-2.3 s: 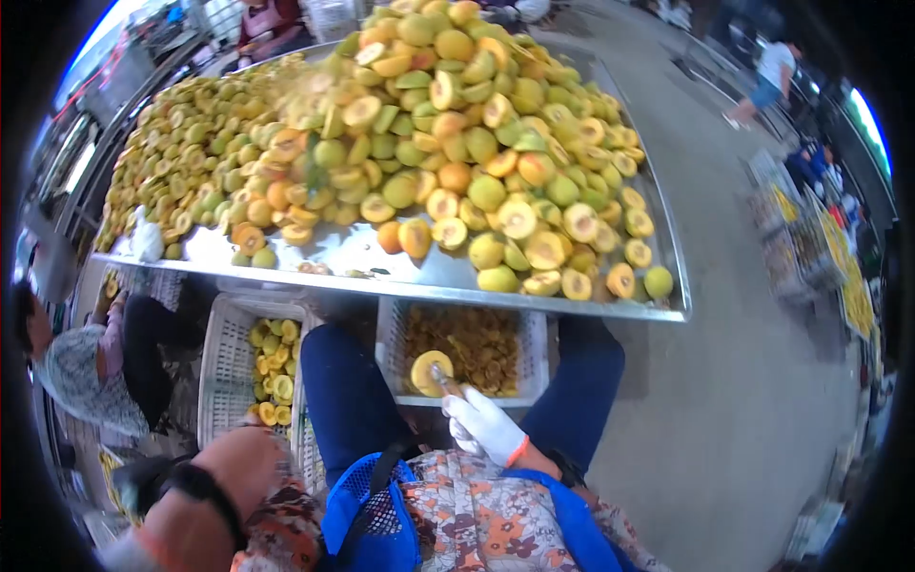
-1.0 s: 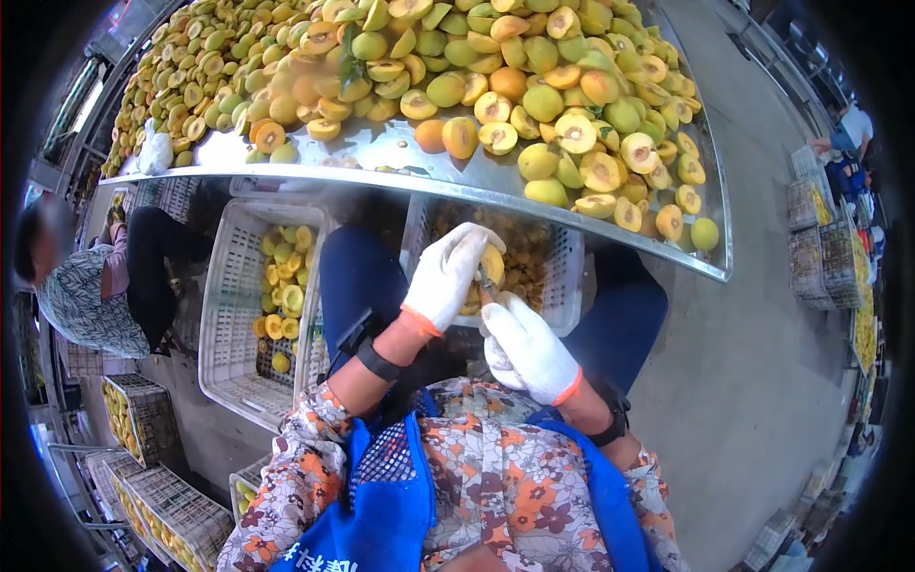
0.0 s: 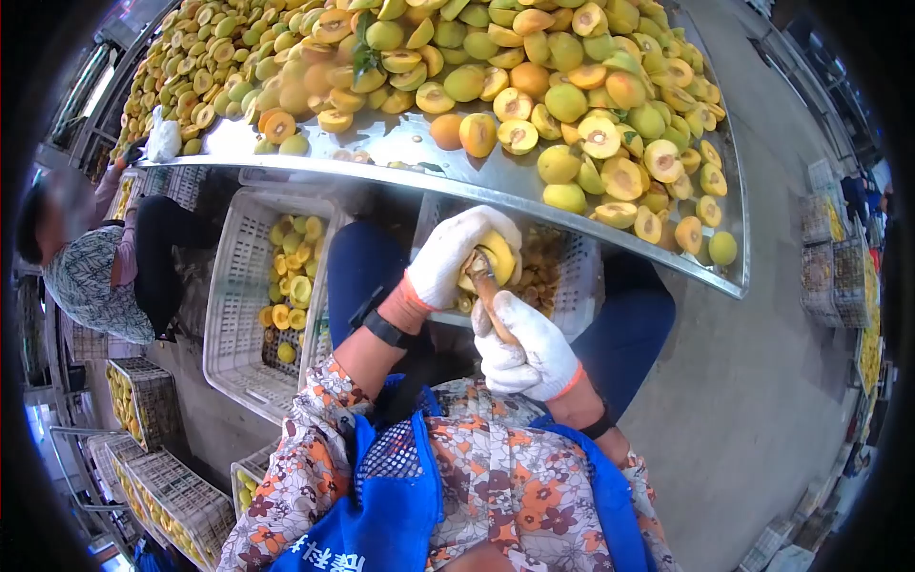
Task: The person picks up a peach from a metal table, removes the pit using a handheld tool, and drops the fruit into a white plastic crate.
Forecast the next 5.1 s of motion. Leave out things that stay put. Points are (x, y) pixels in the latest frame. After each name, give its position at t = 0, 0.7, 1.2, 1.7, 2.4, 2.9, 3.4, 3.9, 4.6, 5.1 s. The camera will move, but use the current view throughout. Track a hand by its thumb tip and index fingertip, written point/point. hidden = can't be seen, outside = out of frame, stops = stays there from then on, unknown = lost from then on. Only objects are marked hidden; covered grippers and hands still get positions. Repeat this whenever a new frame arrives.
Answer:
wooden-handled pitting tool: (486, 287) (552, 264) (528, 271) (506, 249) (503, 272) (513, 280) (510, 293) (504, 295) (526, 284) (526, 280)
yellow-orange peach half: (478, 134) (478, 134) (473, 164) (467, 209) (485, 230) (497, 241) (511, 259) (512, 259) hidden hidden
left hand: (483, 216)/(514, 241) (329, 187)/(320, 183) (488, 139)/(483, 120) (445, 179)/(472, 170) (465, 220)/(474, 193) (490, 225)/(494, 195) (498, 228)/(516, 236) (500, 228)/(520, 236) (333, 181)/(322, 169) (470, 142)/(464, 120)
right hand: (505, 297)/(485, 326) (548, 288)/(544, 301) (525, 295)/(528, 306) (497, 288)/(507, 278) (486, 308)/(510, 290) (499, 314)/(508, 299) (510, 318)/(504, 326) (521, 303)/(503, 334) (533, 305)/(524, 323) (525, 303)/(523, 314)

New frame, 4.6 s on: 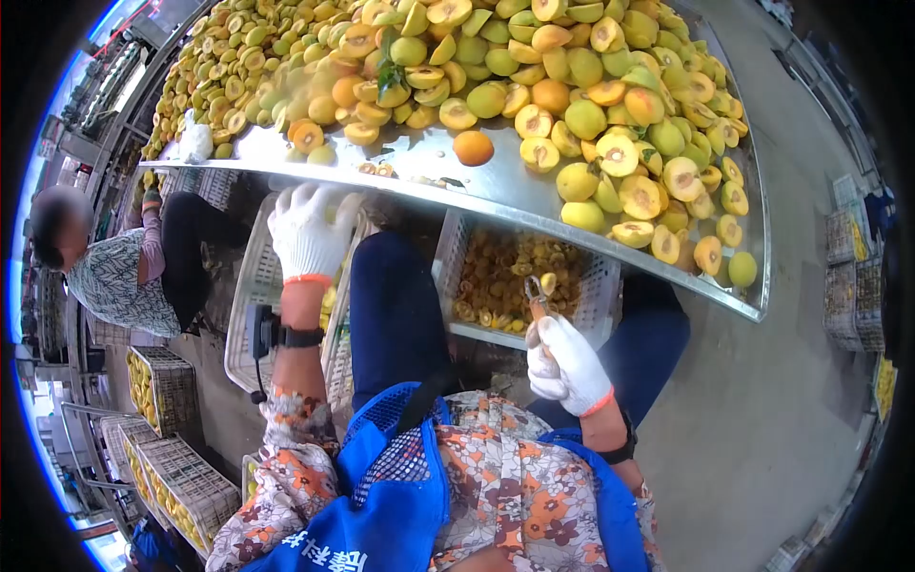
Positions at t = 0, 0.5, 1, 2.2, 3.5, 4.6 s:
wooden-handled pitting tool: (538, 302) (537, 298) (520, 281) (536, 302) (500, 322) (530, 294)
orange peach half: (473, 147) (478, 143) (506, 246) (510, 258) (517, 292) hidden
left hand: (355, 194)/(345, 183) (488, 160)/(483, 137) (473, 222)/(509, 218) (523, 254)/(528, 231) (503, 262)/(528, 274) (303, 164)/(290, 148)
right hand: (543, 322)/(534, 340) (535, 320)/(533, 330) (512, 325)/(504, 304) (519, 345)/(514, 319) (512, 338)/(493, 363) (533, 312)/(529, 328)

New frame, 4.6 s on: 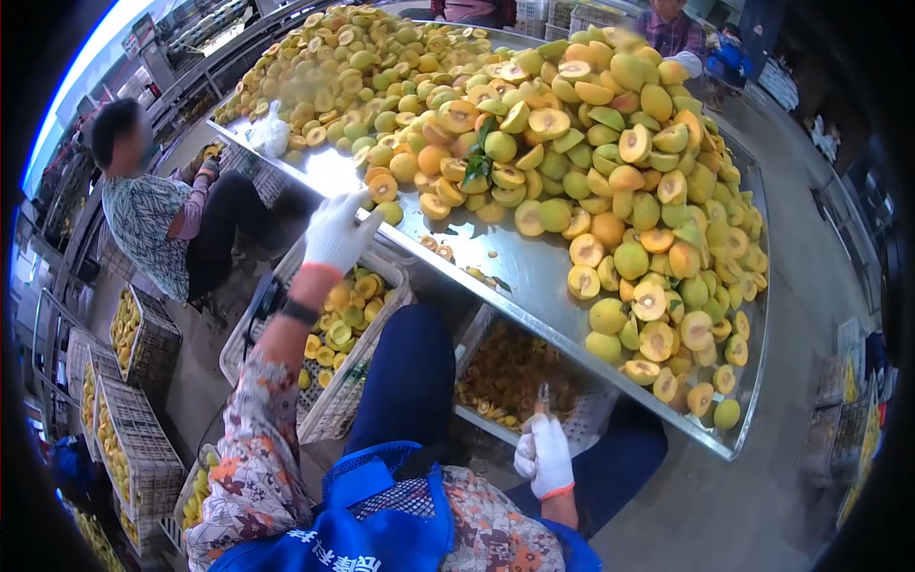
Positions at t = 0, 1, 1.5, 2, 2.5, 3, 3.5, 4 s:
wooden-handled pitting tool: (542, 402) (529, 398) (540, 409) (543, 410) (542, 419) (557, 419) (542, 411) (538, 405)
green leaf sprig: (479, 154) (543, 257) (541, 296) (541, 296) (570, 327) hidden hidden hidden
yellow-green peach half: hidden hidden hidden (514, 219) (535, 367) (529, 393) (530, 381) (535, 382)
left hand: (381, 220)/(373, 198) (553, 220)/(536, 200) (521, 185)/(540, 164) (504, 225)/(520, 205) (547, 361)/(552, 349) (525, 372)/(556, 374) (509, 330)/(547, 352) (519, 341)/(553, 349)
right hand: (540, 417)/(532, 430) (523, 418)/(520, 430) (534, 423)/(530, 434) (535, 426)/(532, 434) (533, 433)/(531, 441) (538, 447)/(538, 445) (520, 446)/(523, 427) (519, 439)/(524, 423)

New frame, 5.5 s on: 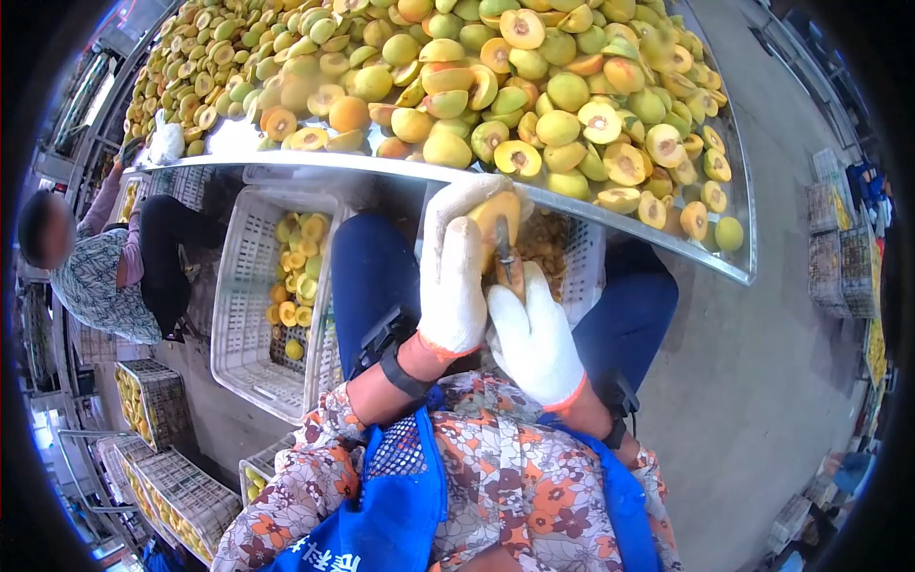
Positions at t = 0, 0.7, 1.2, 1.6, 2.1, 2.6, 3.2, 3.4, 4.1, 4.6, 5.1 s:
wooden-handled pitting tool: (508, 263) (525, 261) (534, 271) (512, 281) (503, 283) (519, 265) (531, 273) (529, 240) (481, 260) (483, 265) (505, 254)
yellow-green peach half: (495, 223) (501, 221) (511, 224) (520, 239) (517, 249) (336, 203) hidden hidden hidden hidden hidden
yellow peach half: (412, 124) (412, 124) (412, 124) (412, 124) (412, 124) (412, 124) (409, 116) (421, 168) (449, 231) (458, 232) (489, 208)
left hand: (461, 223)/(484, 187) (508, 210)/(510, 196) (526, 228)/(530, 200) (508, 224)/(523, 221) (500, 228)/(525, 231) (324, 183)/(336, 175) (412, 134)/(403, 98) (405, 172)/(426, 135) (416, 200)/(463, 183) (437, 220)/(471, 185) (475, 203)/(492, 182)
right hand: (491, 315)/(486, 287) (500, 322)/(503, 294) (519, 292)/(521, 294) (504, 304)/(506, 309) (513, 300)/(500, 322) (526, 292)/(519, 310) (530, 295)/(530, 305) (520, 273)/(520, 277) (474, 305)/(472, 284) (470, 315)/(465, 299) (488, 276)/(506, 258)

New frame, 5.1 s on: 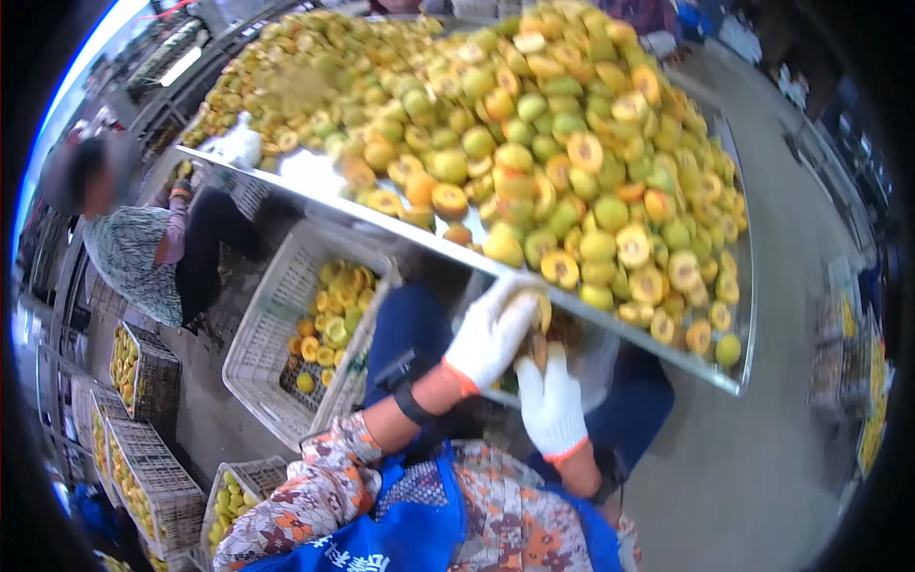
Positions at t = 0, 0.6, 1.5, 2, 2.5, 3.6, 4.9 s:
wooden-handled pitting tool: (539, 347) (551, 361) (534, 365) (529, 370) (518, 381) (532, 366) (521, 368)
yellow peach half: (535, 309) (544, 318) (532, 331) (537, 341) (526, 351) hidden hidden
left hand: (527, 304)/(543, 289) (550, 311)/(551, 304) (534, 322)/(541, 314) (529, 325)/(544, 321) (530, 332)/(549, 336) (483, 247)/(484, 216) (509, 338)/(527, 319)
right hand: (523, 362)/(538, 350) (521, 396)/(529, 371) (530, 379)/(524, 384) (536, 382)/(518, 400) (533, 382)/(514, 404) (531, 386)/(530, 395) (517, 391)/(518, 393)

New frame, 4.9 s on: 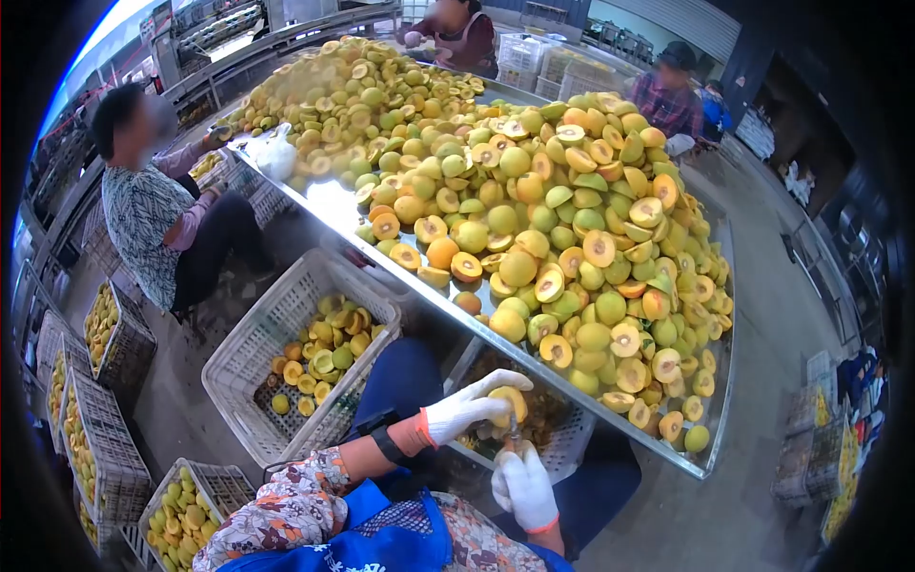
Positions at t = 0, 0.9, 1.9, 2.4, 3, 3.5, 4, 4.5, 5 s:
wooden-handled pitting tool: (513, 435) (541, 425) (518, 435) (516, 435) (535, 431) (524, 441) (523, 455) (515, 443) (533, 427)
yellow peach half: (506, 406) (511, 409) (514, 415) (513, 415) (536, 399) (534, 414) (531, 424) (526, 420) (387, 309)
left hand: (510, 408)/(526, 393) (510, 381)/(530, 394) (524, 369)/(529, 411) (530, 373)/(530, 415) (544, 399)/(550, 382) (539, 402)/(534, 415) (537, 408)/(542, 423) (529, 393)/(542, 413) (410, 308)/(406, 294)
right hand: (507, 454)/(506, 456) (515, 462)/(525, 443) (496, 462)/(511, 448) (503, 457)/(514, 446) (512, 456)/(523, 435) (514, 454)/(514, 459) (525, 463)/(513, 477) (525, 451)/(506, 471) (533, 443)/(525, 455)

